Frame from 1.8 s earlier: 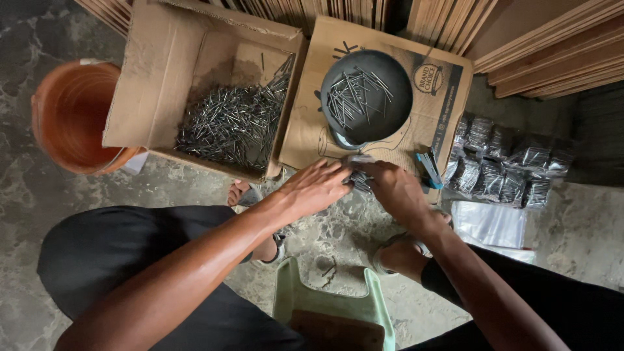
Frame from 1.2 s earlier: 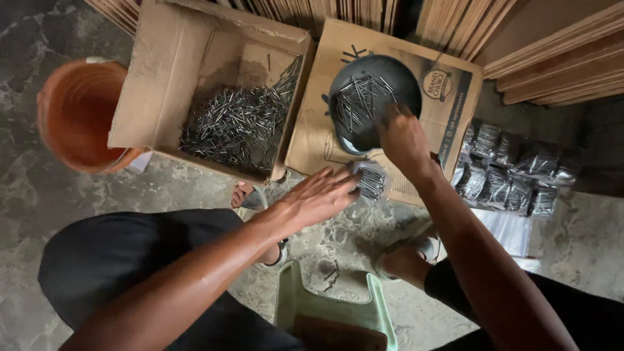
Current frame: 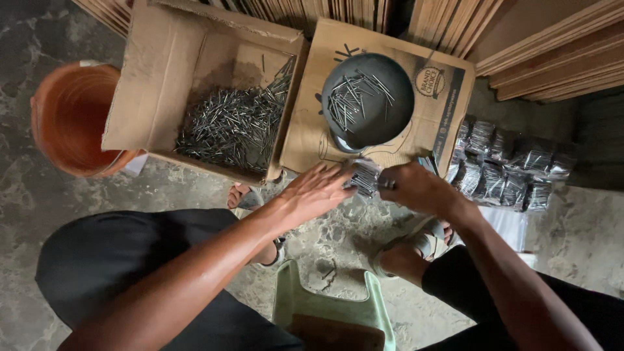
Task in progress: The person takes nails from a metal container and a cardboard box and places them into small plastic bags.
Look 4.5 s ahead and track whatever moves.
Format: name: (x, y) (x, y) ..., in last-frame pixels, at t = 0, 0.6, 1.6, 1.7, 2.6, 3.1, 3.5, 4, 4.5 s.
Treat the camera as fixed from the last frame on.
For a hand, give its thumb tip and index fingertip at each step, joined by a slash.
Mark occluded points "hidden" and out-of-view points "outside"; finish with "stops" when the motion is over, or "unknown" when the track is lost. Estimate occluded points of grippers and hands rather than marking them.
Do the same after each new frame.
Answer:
left hand: (339, 191)/(351, 188) (340, 189)/(351, 190) (341, 193)/(343, 196) (341, 193)/(340, 196) (345, 194)/(350, 193) stops
right hand: (374, 196)/(378, 188) (377, 185)/(379, 185) (378, 187)/(378, 192) (376, 185)/(377, 187) (372, 146)/(376, 144) (342, 119)/(363, 110) (364, 134)/(376, 124) (362, 199)/(378, 195) (371, 192)/(375, 189)

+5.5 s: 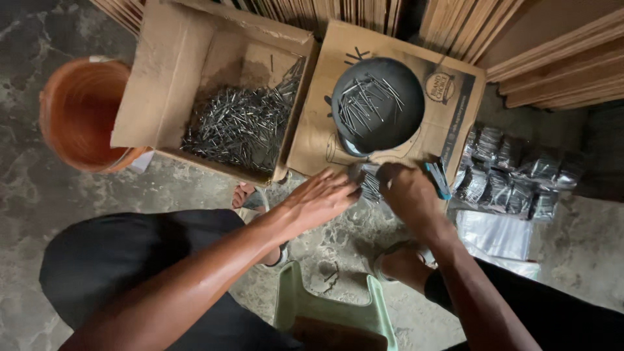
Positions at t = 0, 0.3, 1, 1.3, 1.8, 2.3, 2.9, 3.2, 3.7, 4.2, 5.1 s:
small bunch of steel nails: hidden hidden (380, 154) (375, 184) (376, 188) (376, 186) hidden hidden hidden hidden hidden
right hand: (371, 178)/(383, 180) (342, 121)/(358, 121) (375, 148)/(374, 143) (371, 191)/(369, 184) (364, 192)/(360, 180) (366, 191)/(365, 182) (374, 195)/(373, 191) (381, 166)/(384, 162) (371, 107)/(390, 98) (387, 126)/(393, 128) (377, 194)/(381, 191)

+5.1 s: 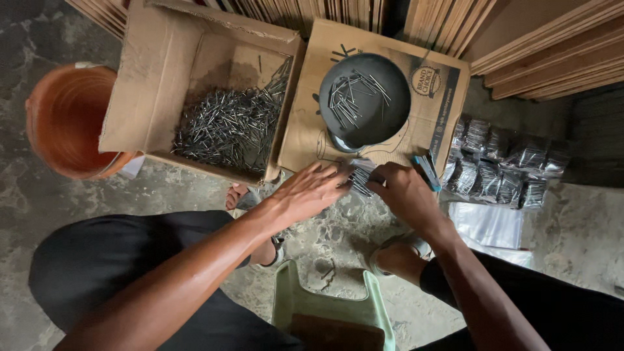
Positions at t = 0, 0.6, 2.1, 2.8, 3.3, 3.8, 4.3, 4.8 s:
right hand: (367, 187)/(370, 184) (360, 192)/(362, 182) (364, 129)/(375, 122) (364, 183)/(370, 177) (367, 182)/(375, 183) (368, 179)/(372, 180) (369, 179)/(370, 180) (368, 181)/(368, 183)

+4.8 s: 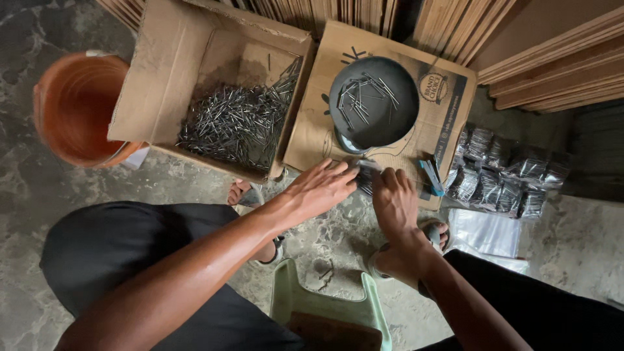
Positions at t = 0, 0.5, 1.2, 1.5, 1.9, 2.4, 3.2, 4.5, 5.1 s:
right hand: (375, 183)/(375, 185) (379, 178)/(379, 184) (354, 126)/(364, 122) (366, 126)/(375, 122) (366, 122)/(388, 122) (373, 183)/(382, 173) (377, 187)/(385, 188) (361, 107)/(375, 96) (383, 120)/(386, 121)

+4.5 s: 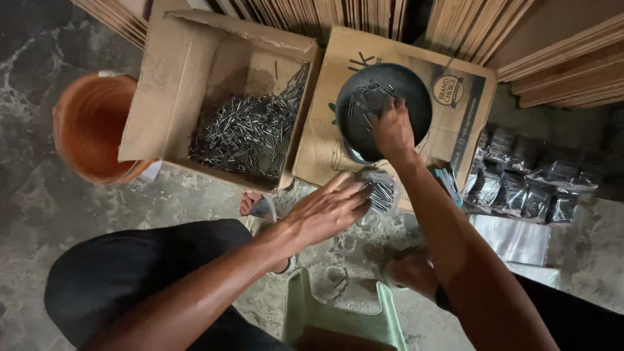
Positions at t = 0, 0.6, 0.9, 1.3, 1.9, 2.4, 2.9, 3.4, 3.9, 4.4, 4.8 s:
left hand: (343, 211)/(362, 208) (348, 207)/(364, 204) (344, 210)/(362, 205) (345, 210)/(357, 205) (343, 211)/(355, 208) (339, 223)/(350, 215) (341, 203)/(356, 201) (349, 211)/(358, 210) (347, 211)/(354, 210) stops
right hand: (369, 117)/(384, 104) (392, 134)/(396, 133) (400, 205)/(400, 201) (385, 206)/(387, 198) (386, 212)/(390, 204) (366, 149)/(370, 122) (379, 116)/(380, 126) (381, 208)/(388, 199) (381, 209)/(387, 204) (390, 171)/(394, 166) (390, 111)/(400, 93)

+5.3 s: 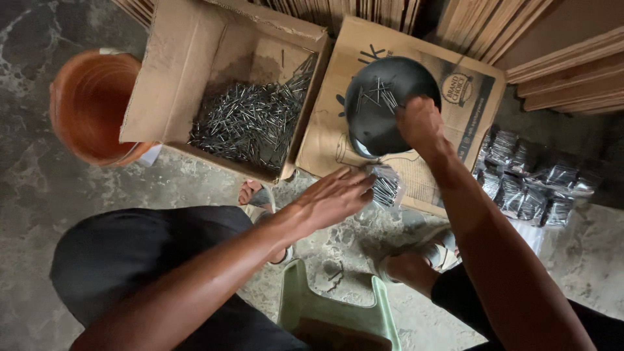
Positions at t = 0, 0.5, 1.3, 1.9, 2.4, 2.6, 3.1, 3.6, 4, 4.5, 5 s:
few thin steel nails: hidden hidden hidden hidden hidden (397, 114) (393, 121) (398, 151) (397, 195) hidden hidden
left hand: (352, 194)/(368, 195) (358, 208)/(365, 204) (364, 206)/(363, 205) (360, 204)/(359, 204) (357, 202)/(357, 201) (356, 203)/(362, 202) (351, 200)/(362, 202) (348, 203)/(362, 202) (355, 204)/(360, 203) (356, 202)/(359, 205) (355, 207)/(358, 208)
right hand: (395, 114)/(408, 116) (413, 183)/(416, 180) (394, 206)/(394, 203) (386, 201)/(386, 194) (386, 205)/(386, 200) (394, 167)/(398, 165) (391, 127)/(404, 124) (394, 168)/(403, 167) (387, 200)/(395, 195) (391, 199)/(393, 196) (391, 174)/(395, 167)

